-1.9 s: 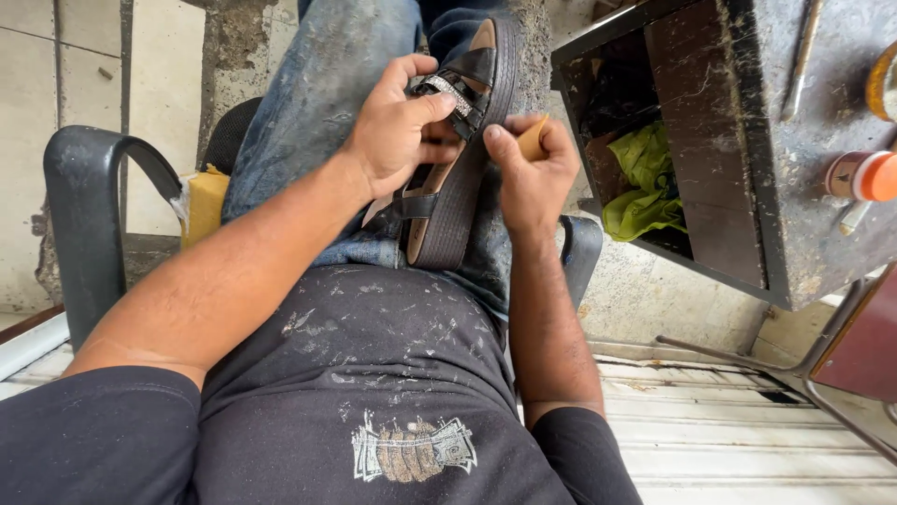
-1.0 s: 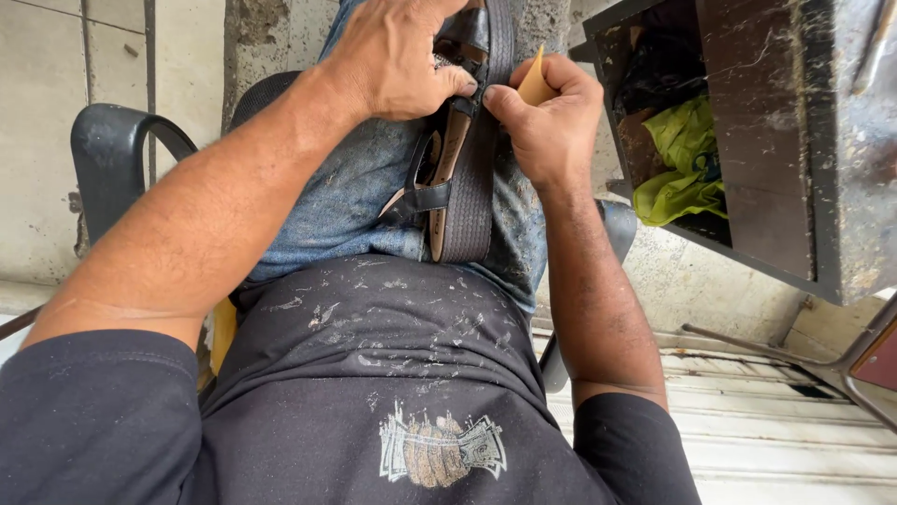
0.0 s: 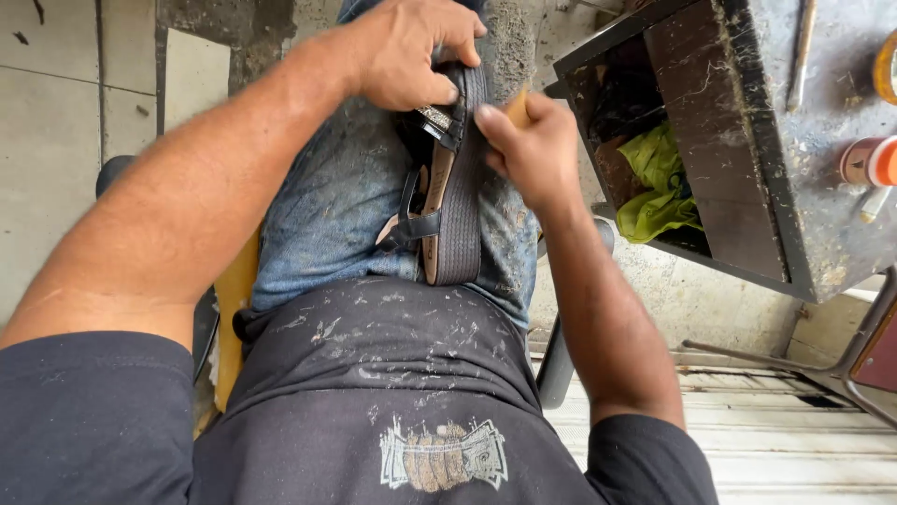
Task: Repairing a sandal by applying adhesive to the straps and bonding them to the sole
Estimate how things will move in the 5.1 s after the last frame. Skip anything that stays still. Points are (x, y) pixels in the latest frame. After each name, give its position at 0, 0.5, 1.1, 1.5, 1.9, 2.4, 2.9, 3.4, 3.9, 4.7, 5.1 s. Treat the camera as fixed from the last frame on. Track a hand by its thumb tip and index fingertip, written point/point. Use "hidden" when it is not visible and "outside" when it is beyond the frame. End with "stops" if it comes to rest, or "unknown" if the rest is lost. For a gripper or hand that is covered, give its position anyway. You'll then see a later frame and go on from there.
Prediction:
black wedge sandal with silver strap: (451, 157) (426, 123) (427, 106) (425, 122) (432, 122) (426, 119) (420, 116) (382, 212) (387, 223) (378, 220) (391, 209)
tan rubber scrap: (517, 109) (461, 255) (462, 244) stops
left hand: (442, 88)/(473, 66) (371, 80)/(375, 27) (348, 141)/(371, 76) (377, 138)/(402, 84) (396, 127)/(401, 92) (395, 119)/(398, 88) (395, 115)/(400, 92) (393, 138)/(431, 64) (412, 153)/(426, 91) (383, 146)/(398, 81) (428, 61)/(451, 56)
right hand: (478, 107)/(509, 131) (441, 267)/(470, 256) (455, 130)/(457, 60) (451, 130)/(438, 91) (454, 131)/(439, 93) (446, 115)/(437, 83) (452, 121)/(437, 92) (435, 192)/(416, 132) (437, 157)/(441, 170) (418, 273)/(427, 203) (419, 194)/(462, 138)

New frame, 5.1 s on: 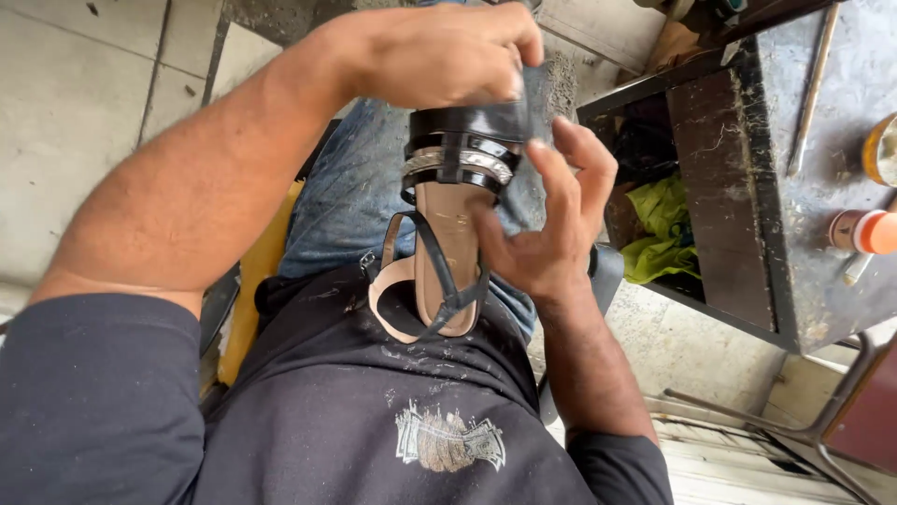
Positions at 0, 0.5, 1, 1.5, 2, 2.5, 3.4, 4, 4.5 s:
black wedge sandal with silver strap: (457, 199) (492, 213) (489, 220) (482, 214) (488, 167) (497, 171) (516, 178) (513, 177) (537, 176)
left hand: (511, 82)/(521, 83) (548, 69)/(546, 53) (518, 143)/(552, 132) (513, 169)/(555, 121) (492, 79)/(497, 57) (510, 111)/(509, 128) (518, 117)/(533, 125) (505, 169)/(522, 97) (503, 161)/(527, 122)
right hand: (483, 190)/(538, 143) (567, 196)/(573, 210) (564, 222)/(565, 230) (551, 202)/(561, 229) (519, 150)/(539, 145) (532, 131)/(532, 140) (549, 148)/(577, 118) (536, 174)/(582, 129) (553, 189)/(595, 175)

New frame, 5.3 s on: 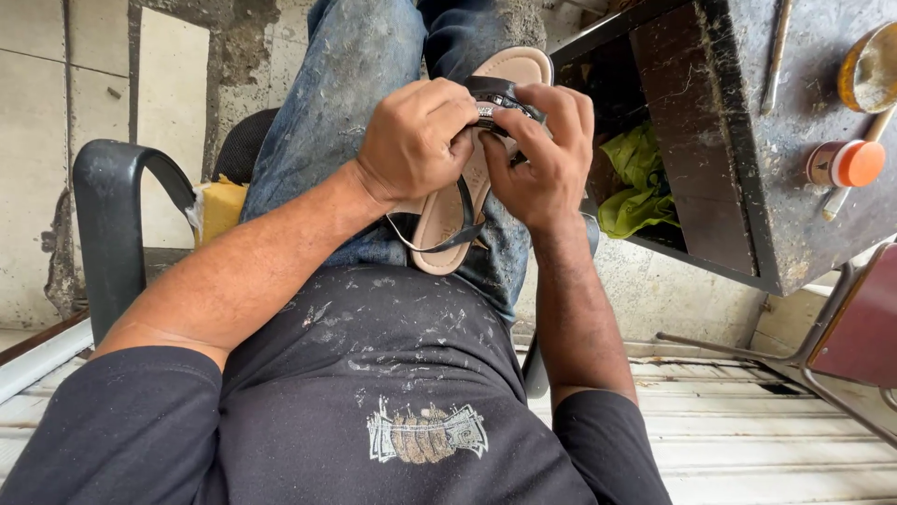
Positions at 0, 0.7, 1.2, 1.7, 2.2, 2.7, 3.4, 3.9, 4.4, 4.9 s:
black wedge sandal with silver strap: (479, 160) (471, 159) (473, 140) (482, 151) (482, 145) (489, 145) (488, 144) (489, 143) (494, 140) (463, 136)
left hand: (455, 121)/(469, 121) (463, 154)/(452, 76) (459, 113)/(488, 67) (456, 115)/(510, 74) (489, 150)/(489, 93) (504, 181)/(506, 78) (500, 178)/(506, 75) (502, 168)/(503, 86) (515, 155)/(510, 84) (426, 135)/(466, 39)
right hand: (487, 124)/(496, 116) (499, 135)/(534, 100) (552, 182)/(627, 125) (560, 153)/(583, 122) (546, 156)/(553, 140) (541, 156)/(556, 143) (528, 189)/(557, 135) (516, 184)/(543, 127) (544, 165)/(565, 139) (563, 127)/(592, 90)

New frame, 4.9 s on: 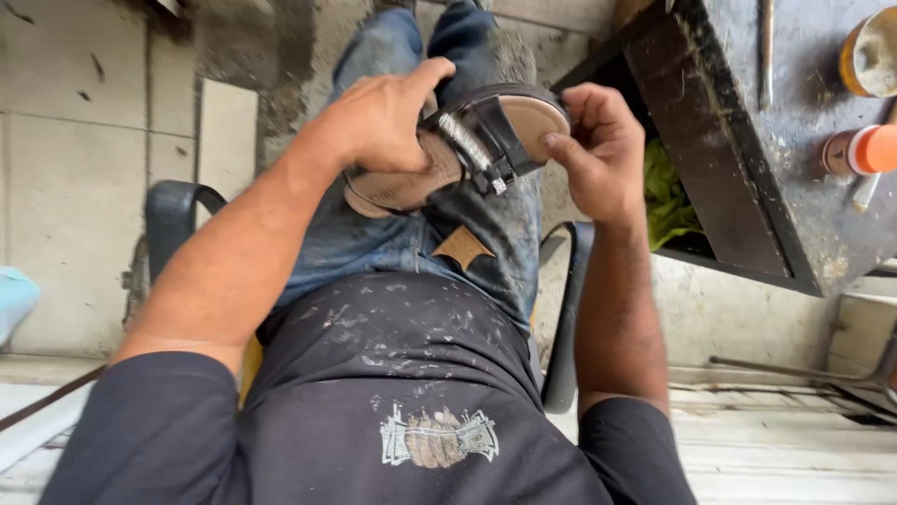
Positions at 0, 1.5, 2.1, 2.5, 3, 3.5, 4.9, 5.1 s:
black wedge sandal with silver strap: (455, 151) (412, 112) (414, 116) (421, 105) (425, 104) (424, 100) (439, 120) (439, 121)
tan rubber scrap: (462, 247) (462, 247) (462, 247) (460, 235) (463, 234) (464, 234) (512, 204) (511, 210)
left hand: (421, 153)/(452, 70) (427, 147)/(417, 104) (409, 123)/(407, 124) (406, 116)/(413, 114) (416, 104)/(420, 99) (423, 112)/(413, 91) (431, 146)/(428, 115) (430, 148)/(426, 106)
right hand: (545, 136)/(567, 101) (474, 125)/(500, 90) (481, 202)/(488, 184) (463, 251)/(471, 228) (464, 251)/(480, 232) (464, 251)/(482, 234) (520, 209)/(514, 189) (482, 225)/(480, 231)

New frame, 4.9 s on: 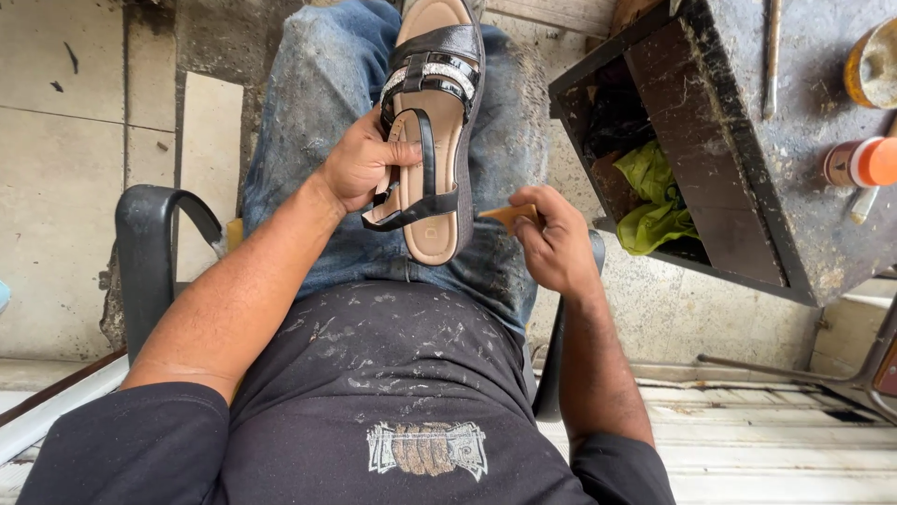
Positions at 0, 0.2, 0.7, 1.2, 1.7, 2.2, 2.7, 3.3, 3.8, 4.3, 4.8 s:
black wedge sandal with silver strap: (435, 126) (434, 127) (436, 122) (429, 126) (443, 150) (444, 174) (442, 174) (435, 185) (434, 172) (440, 171) (447, 168)
tan rubber scrap: (510, 216) (509, 222) (506, 236) (484, 258) (502, 254) stops
left hand: (426, 154)/(422, 120) (424, 156)/(421, 111) (429, 156)/(413, 66) (420, 154)/(418, 98) (423, 177)/(425, 143) (426, 181)/(433, 172) (428, 183)/(433, 177) (423, 203)/(428, 200) (417, 187)/(430, 166) (426, 190)/(431, 153) (439, 191)/(446, 119)
right hand: (518, 220)/(512, 199) (478, 235)/(476, 241) (496, 226)/(509, 224) (476, 247)/(491, 212) (503, 159)/(521, 125) (499, 158)/(502, 116) (494, 158)/(511, 111) (482, 164)/(502, 120) (489, 169)/(511, 133) (498, 177)/(512, 158) (517, 170)/(547, 162)

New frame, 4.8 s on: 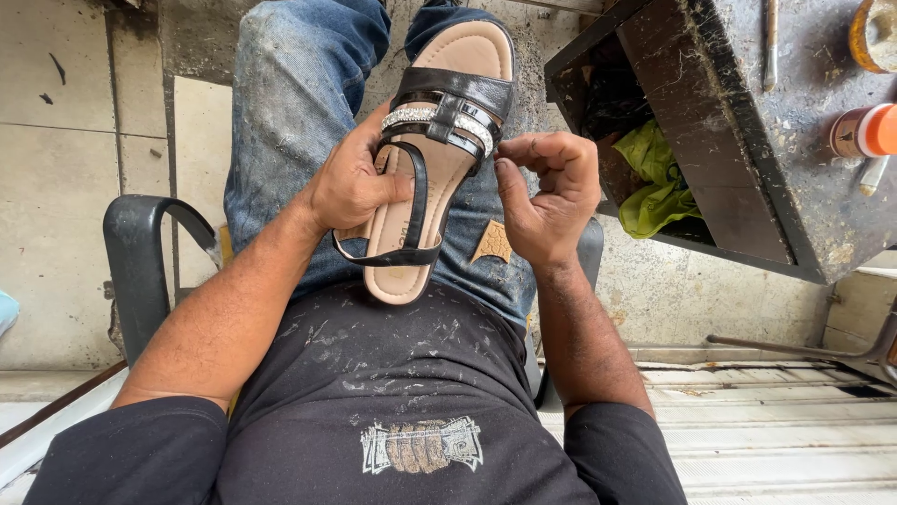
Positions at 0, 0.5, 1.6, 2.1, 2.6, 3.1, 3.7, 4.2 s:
black wedge sandal with silver strap: (435, 160) (443, 158) (295, 10) outside outside hidden hidden hidden
tan rubber scrap: (492, 243) (492, 243) (797, 47) outside stops
black wedge sandal with silver strap: hidden hidden outside outside outside outside (412, 78) (411, 76)
left hand: (427, 184)/(431, 109) (430, 188)/(410, 80) (325, 38)/outside outside outside outside (416, 47)/(440, 30) (413, 45)/(421, 38)
right hand: (505, 158)/(536, 149) (520, 165)/(544, 158) (761, 31)/(802, 30) outside outside (415, 60)/(451, 16) (466, 74)/(463, 26) (464, 58)/(464, 30)

